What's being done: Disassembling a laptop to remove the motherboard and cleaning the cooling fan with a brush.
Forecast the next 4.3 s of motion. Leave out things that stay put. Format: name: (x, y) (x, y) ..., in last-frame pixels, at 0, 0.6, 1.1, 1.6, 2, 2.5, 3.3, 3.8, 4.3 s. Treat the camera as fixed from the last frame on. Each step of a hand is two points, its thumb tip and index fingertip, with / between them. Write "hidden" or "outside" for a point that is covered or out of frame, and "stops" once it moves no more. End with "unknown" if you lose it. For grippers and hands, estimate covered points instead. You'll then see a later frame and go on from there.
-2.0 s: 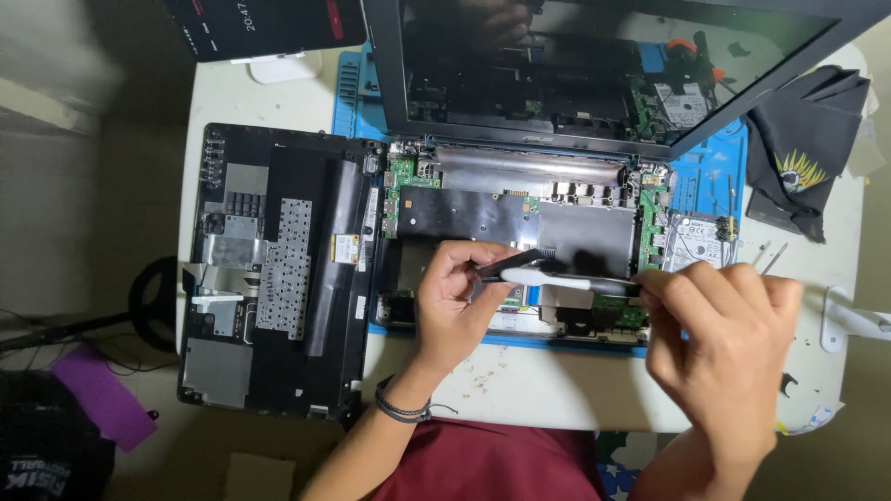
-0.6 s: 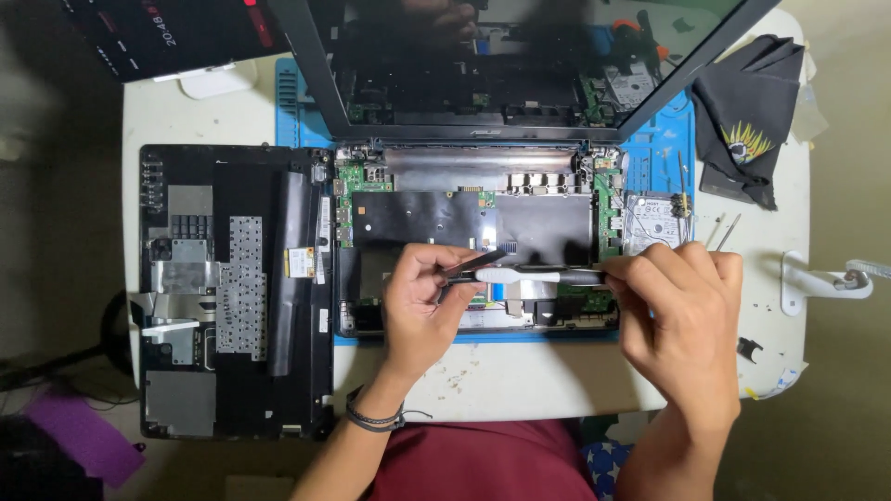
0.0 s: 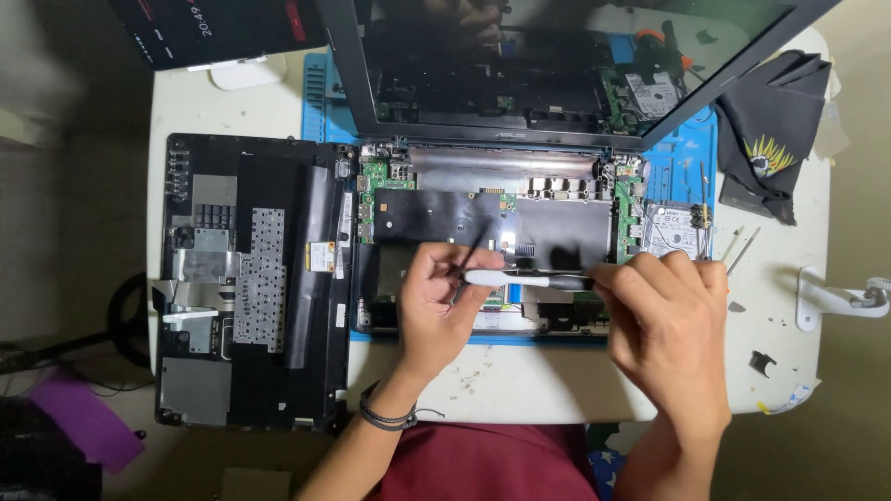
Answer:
white and black toothbrush: (551, 281) (581, 284) (559, 287) (583, 287) (571, 288) (584, 286) (583, 285) (553, 286) (592, 291)
laptop cooling fan with black tape flap: (466, 271) (479, 275) (472, 275) (477, 280) (473, 277) (477, 279) (477, 280) (484, 276) (484, 282)
left hand: (487, 278)/(472, 263) (491, 284)/(473, 269) (486, 286)/(470, 267) (480, 282)/(476, 271) (483, 285)/(467, 267) (491, 287)/(471, 273) (490, 285)/(467, 276) (501, 293)/(477, 282) (495, 292)/(475, 279)
right hand: (608, 277)/(598, 282) (640, 276)/(632, 291) (619, 275)/(609, 292) (646, 279)/(635, 289) (632, 276)/(621, 287) (643, 277)/(636, 290) (638, 277)/(636, 292) (605, 279)/(601, 285) (650, 287)/(652, 301)

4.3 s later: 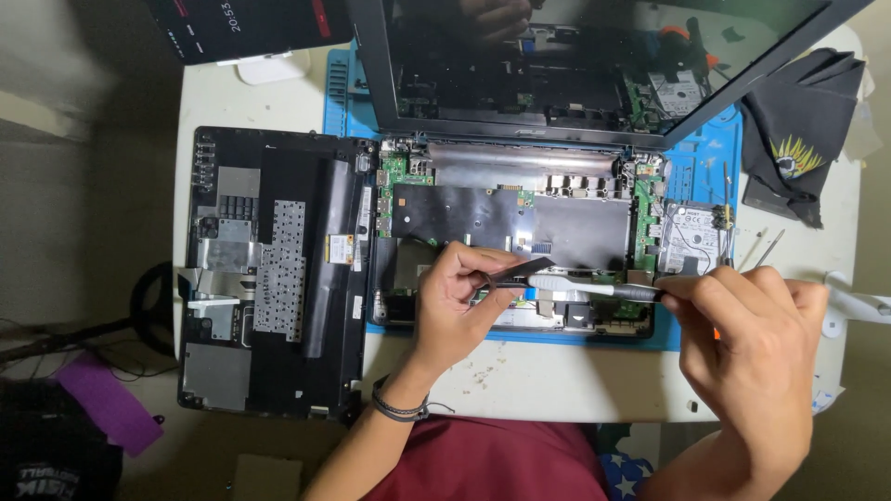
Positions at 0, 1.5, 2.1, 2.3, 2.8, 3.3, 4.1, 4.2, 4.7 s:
white and black toothbrush: (615, 289) (598, 283) (609, 285) (604, 286) (570, 285) (580, 278) (588, 283) (601, 286) (599, 287)
laptop cooling fan with black tape flap: (507, 277) (494, 268) (497, 269) (501, 269) (489, 267) (495, 268) (505, 271) stops
left hand: (517, 288)/(498, 274) (496, 274)/(481, 260) (491, 273)/(483, 262) (490, 275)/(488, 263) (500, 272)/(491, 262) (501, 272)/(483, 262) (513, 281)/(494, 269) stops
right hand: (675, 287)/(677, 302) (649, 281)/(647, 290) (665, 282)/(672, 295) (662, 284)/(675, 306) (620, 280)/(624, 286) (630, 274)/(631, 281) (625, 281)/(643, 288) (644, 282)/(662, 294) (637, 283)/(662, 299)

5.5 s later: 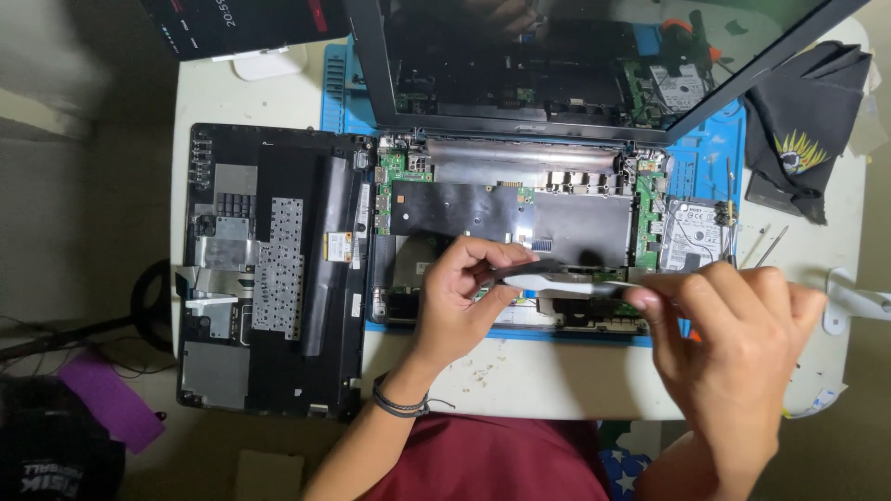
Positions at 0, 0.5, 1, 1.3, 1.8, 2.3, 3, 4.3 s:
right hand: (629, 284)/(656, 290) (613, 281)/(632, 291) (642, 282)/(669, 300) (610, 281)/(629, 290) (626, 282)/(642, 289) (648, 282)/(686, 307) (633, 282)/(646, 291) (647, 280)/(670, 296)

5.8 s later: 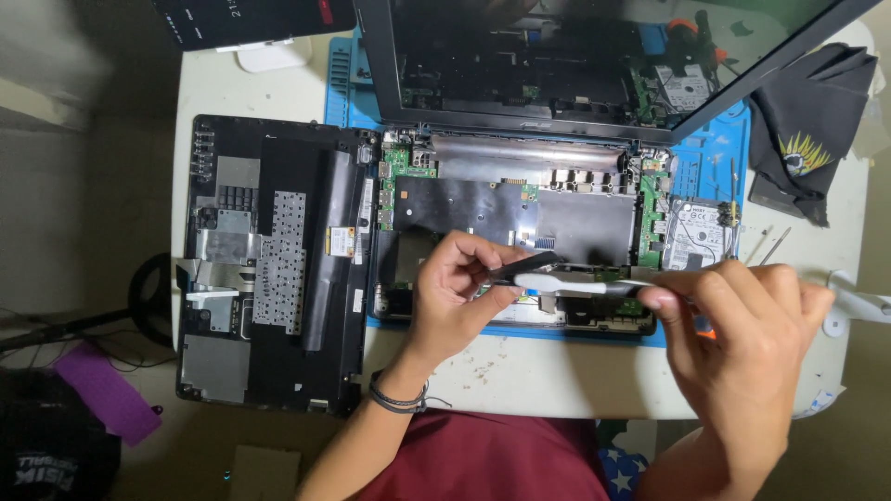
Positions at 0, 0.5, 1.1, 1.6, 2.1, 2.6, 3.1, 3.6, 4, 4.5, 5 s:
white and black toothbrush: (606, 288) (575, 287) (602, 284) (626, 276) (611, 258) (593, 271) (576, 267) (576, 269) (629, 266) (590, 267) (593, 254)
laptop cooling fan with black tape flap: (510, 271) (506, 271) (507, 269) (517, 246) (522, 246) (519, 243) (526, 248) (518, 244) (500, 243) (514, 255) (509, 245)
left hand: (520, 291)/(493, 268) (525, 285)/(499, 268) (517, 284)/(488, 264) (504, 254)/(501, 232) (499, 254)/(504, 232) (490, 255)/(492, 227) (495, 264)/(501, 232) (489, 256)/(498, 227) (472, 256)/(478, 227) (474, 250)/(499, 266) (489, 249)/(494, 284)
right hand: (645, 285)/(671, 294) (611, 282)/(628, 287) (641, 282)/(654, 291) (672, 279)/(674, 296) (651, 253)/(664, 279) (624, 272)/(640, 288) (607, 266)/(618, 280) (611, 266)/(622, 281) (672, 265)/(672, 291) (631, 266)/(630, 288) (634, 254)/(645, 273)

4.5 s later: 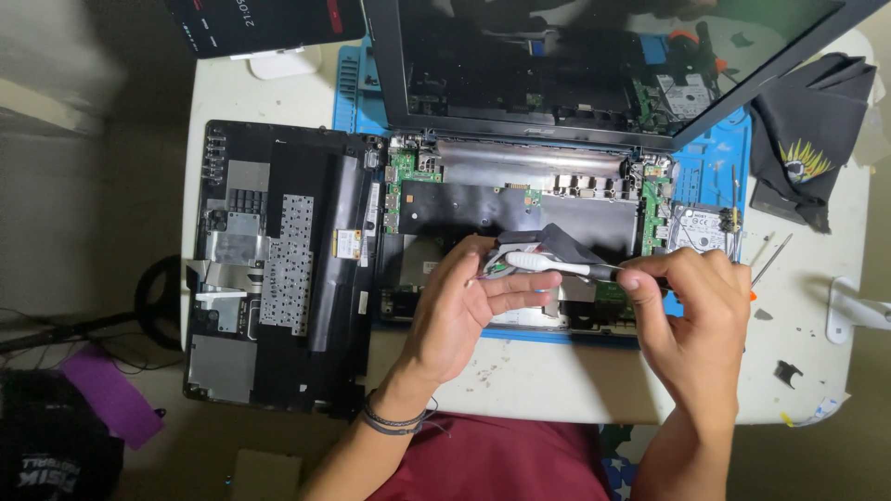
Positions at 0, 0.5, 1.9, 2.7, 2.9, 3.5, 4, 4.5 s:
white and black toothbrush: (590, 270) (593, 256) (602, 244) (480, 265) (446, 271) stops
laptop cooling fan with black tape flap: (515, 257) (510, 248) (443, 228) (515, 264) (531, 273) (536, 273) (538, 277) (543, 288)
left hand: (476, 253)/(500, 269) (491, 252)/(495, 286) (418, 233)/(437, 262) (499, 273)/(523, 271) (527, 283)/(542, 282) (532, 287)/(542, 297) (528, 290)/(531, 305) (537, 297)/(535, 320)
right hand: (630, 270)/(630, 291) (634, 258)/(645, 276) (641, 253)/(642, 263) (557, 276)/(564, 254) (573, 260)/(575, 249) (575, 254)/(559, 235) (554, 261)/(554, 256) (576, 261)/(559, 250)

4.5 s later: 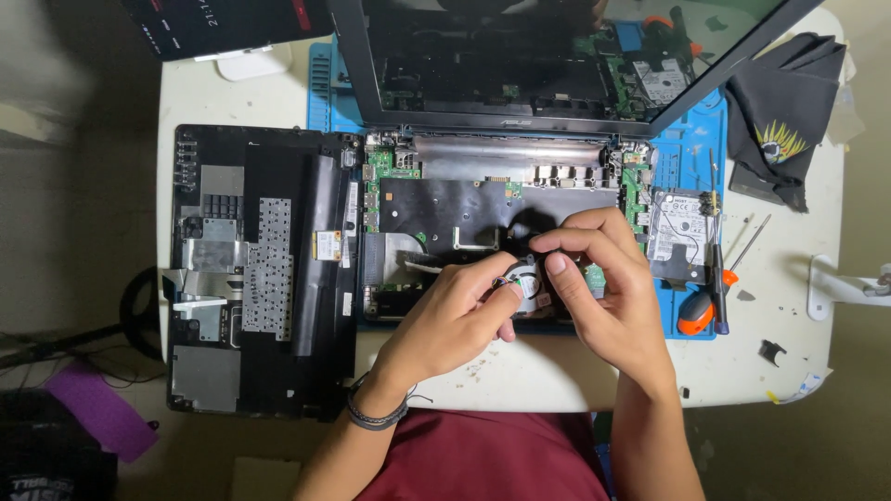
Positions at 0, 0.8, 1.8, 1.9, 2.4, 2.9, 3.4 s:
laptop cooling fan with black tape flap: (522, 281) (525, 269) (540, 259) (537, 259) (523, 261) (530, 245) (504, 243)
left hand: (517, 291)/(516, 313) (512, 278)/(524, 293) (523, 278)/(544, 278) (513, 281)/(517, 294) (516, 271)/(516, 248) (506, 259)/(520, 244) (473, 247)/(480, 239)
right hand: (553, 252)/(536, 242) (563, 257)/(570, 217) (533, 284)/(566, 215) (529, 284)/(560, 214) (516, 279)/(536, 211) (534, 254)/(561, 203) (517, 249)/(540, 187)

